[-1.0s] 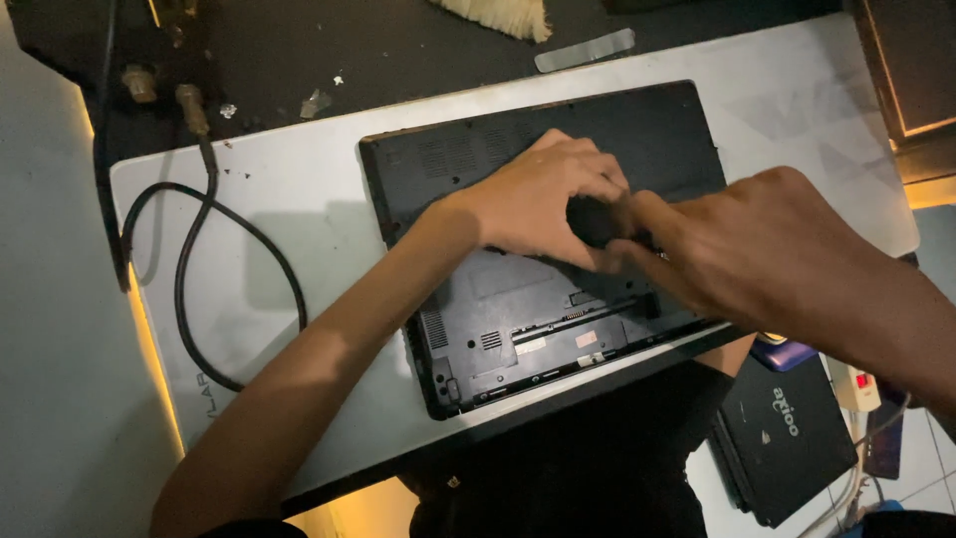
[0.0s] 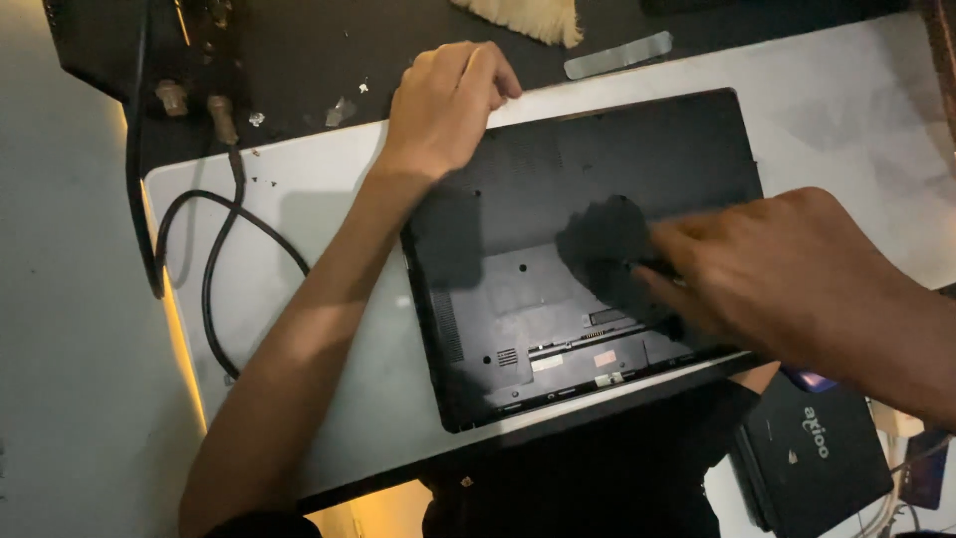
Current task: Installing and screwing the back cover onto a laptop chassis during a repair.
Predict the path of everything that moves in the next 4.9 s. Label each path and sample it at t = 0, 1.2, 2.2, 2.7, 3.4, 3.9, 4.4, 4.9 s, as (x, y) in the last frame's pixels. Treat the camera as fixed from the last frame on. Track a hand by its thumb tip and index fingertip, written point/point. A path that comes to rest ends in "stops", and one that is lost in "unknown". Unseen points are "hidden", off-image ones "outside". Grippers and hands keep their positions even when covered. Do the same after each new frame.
blue and black screwdriver: (662, 271) (661, 293) (695, 104) (691, 106) (660, 102) (639, 101) (623, 91) (604, 97)
left hand: (484, 70)/(518, 109) (424, 110)/(400, 128) (502, 194)/(511, 132) (431, 206)/(443, 152) (349, 164)/(371, 173) (527, 147)/(548, 125) (650, 133)/(616, 106) (619, 124)/(632, 106)
right hand: (648, 280)/(701, 276) (652, 322)/(642, 278) (665, 110)/(675, 107) (675, 107)/(677, 111) (639, 123)/(644, 70) (626, 118)/(630, 91) (633, 73)/(674, 75) (607, 115)/(628, 67)

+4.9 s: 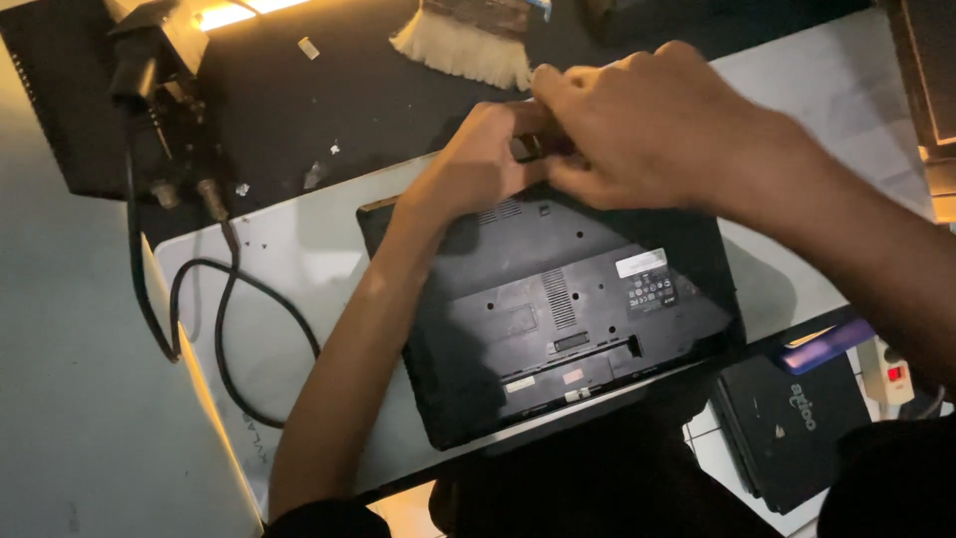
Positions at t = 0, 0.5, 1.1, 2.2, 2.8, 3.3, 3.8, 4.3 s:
left hand: (566, 166)/(578, 146) (517, 115)/(538, 148) (407, 164)/(387, 181) (526, 141)/(518, 153) (562, 165)/(565, 153) (524, 161)/(500, 172) (523, 184)/(510, 176) (540, 179)/(524, 160)
right hand: (552, 160)/(570, 110) (563, 142)/(621, 133) (581, 142)/(604, 110) (579, 115)/(633, 113) (638, 147)/(591, 137) (568, 155)/(623, 140) (552, 151)/(580, 133) (582, 136)/(601, 144)

